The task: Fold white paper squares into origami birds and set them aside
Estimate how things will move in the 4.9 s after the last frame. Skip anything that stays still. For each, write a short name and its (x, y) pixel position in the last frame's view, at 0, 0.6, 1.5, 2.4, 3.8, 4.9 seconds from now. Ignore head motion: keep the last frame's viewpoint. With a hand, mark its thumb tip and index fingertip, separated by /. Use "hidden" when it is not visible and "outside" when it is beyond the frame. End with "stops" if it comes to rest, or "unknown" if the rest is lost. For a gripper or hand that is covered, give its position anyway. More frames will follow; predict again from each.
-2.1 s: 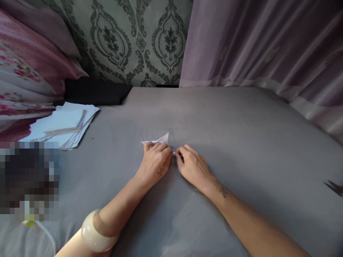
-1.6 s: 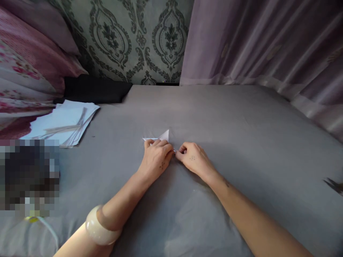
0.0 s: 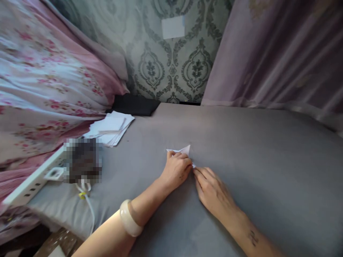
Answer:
partly folded white origami paper: (183, 153) (182, 156) (183, 156) (182, 155) (191, 156) (198, 157)
left hand: (192, 165)/(192, 169) (181, 164)/(183, 168) (184, 162)/(179, 162) (178, 163)/(176, 161) (184, 160)/(185, 163) (184, 168)/(185, 170)
right hand: (200, 178)/(190, 171) (192, 176)/(188, 170) (191, 177)/(188, 168) (191, 177)/(188, 168) (196, 170)/(196, 164) (196, 169)/(193, 171)

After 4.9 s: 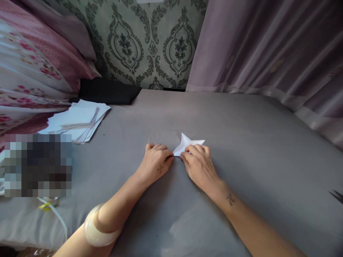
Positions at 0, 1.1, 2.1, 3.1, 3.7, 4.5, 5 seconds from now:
left hand: (172, 157)/(173, 158) (172, 158)/(181, 158) (174, 162)/(182, 164) (171, 163)/(186, 157) (170, 162)/(180, 165) (168, 160)/(176, 165) (157, 151)/(165, 153)
right hand: (184, 156)/(181, 158) (181, 153)/(183, 157) (183, 150)/(185, 158) (195, 161)/(188, 155) (190, 164)/(185, 157) (179, 170)/(180, 159) (175, 170)/(175, 156)

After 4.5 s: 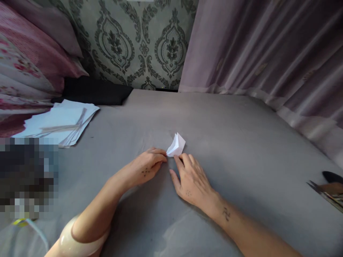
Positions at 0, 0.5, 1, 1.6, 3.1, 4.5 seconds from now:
partly folded white origami paper: (176, 146) (174, 146) (173, 146) (177, 148) (166, 122) (171, 130)
left hand: (162, 161)/(170, 165) (150, 152)/(158, 153) (150, 152)/(158, 154) (165, 149)/(171, 148) (156, 118)/(159, 121) (166, 133)/(162, 124)
right hand: (173, 171)/(173, 159) (168, 171)/(169, 157) (164, 173)/(166, 157) (180, 168)/(177, 165) (189, 140)/(184, 138) (178, 131)/(176, 128)

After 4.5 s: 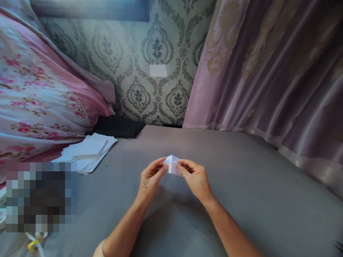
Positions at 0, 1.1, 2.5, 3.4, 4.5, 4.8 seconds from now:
partly folded white origami paper: (172, 164) (173, 171) (173, 179) (170, 179) (170, 177) (174, 177)
left hand: (167, 167)/(165, 159) (171, 171)/(172, 170) (173, 174)/(170, 178) (170, 170)/(168, 172) (169, 168)/(166, 170) (165, 163)/(171, 168)
right hand: (178, 166)/(176, 163) (176, 170)/(172, 169) (176, 174)/(171, 175) (176, 174)/(175, 179) (174, 171)/(175, 174) (177, 170)/(180, 171)

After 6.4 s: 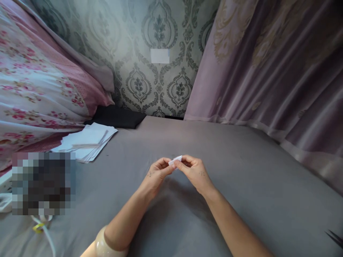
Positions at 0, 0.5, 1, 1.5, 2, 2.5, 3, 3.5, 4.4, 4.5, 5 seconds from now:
left hand: (177, 165)/(174, 166) (179, 166)/(179, 167) (174, 161)/(178, 161) (173, 161)/(176, 160) (173, 160)/(175, 160) (174, 164)/(172, 155) (173, 162)/(173, 156) (174, 163)/(172, 159) stops
right hand: (174, 162)/(173, 162) (177, 161)/(176, 167) (178, 161)/(178, 158) (177, 160)/(178, 158) (177, 162)/(172, 159) (175, 167)/(168, 157) (181, 160)/(173, 157) (178, 159)/(178, 160) (180, 158)/(178, 158) (179, 159)/(177, 159) (172, 165)/(175, 161)

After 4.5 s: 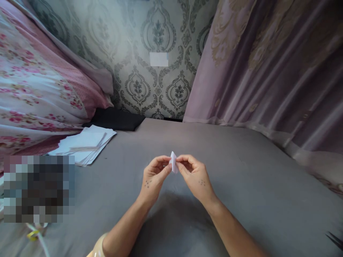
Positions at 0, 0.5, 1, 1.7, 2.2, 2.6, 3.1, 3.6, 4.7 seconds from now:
partly folded white origami paper: (174, 162) (171, 162) (171, 162) (171, 162) (171, 163) (169, 166) (167, 167) (168, 168) (181, 170)
left hand: (173, 165)/(170, 160) (172, 164)/(170, 161) (170, 168)/(171, 167) (170, 167)/(169, 166) (171, 164)/(168, 156) (172, 163)/(172, 166) (168, 160)/(167, 167) (167, 159)/(170, 169) (180, 172)/(178, 172)
right hand: (178, 162)/(176, 161) (171, 168)/(174, 164) (177, 168)/(173, 167) (175, 167)/(175, 167) (173, 165)/(178, 164) (168, 169)/(172, 165) (166, 174)/(168, 174) (171, 168)/(172, 171) (182, 174)/(182, 173)

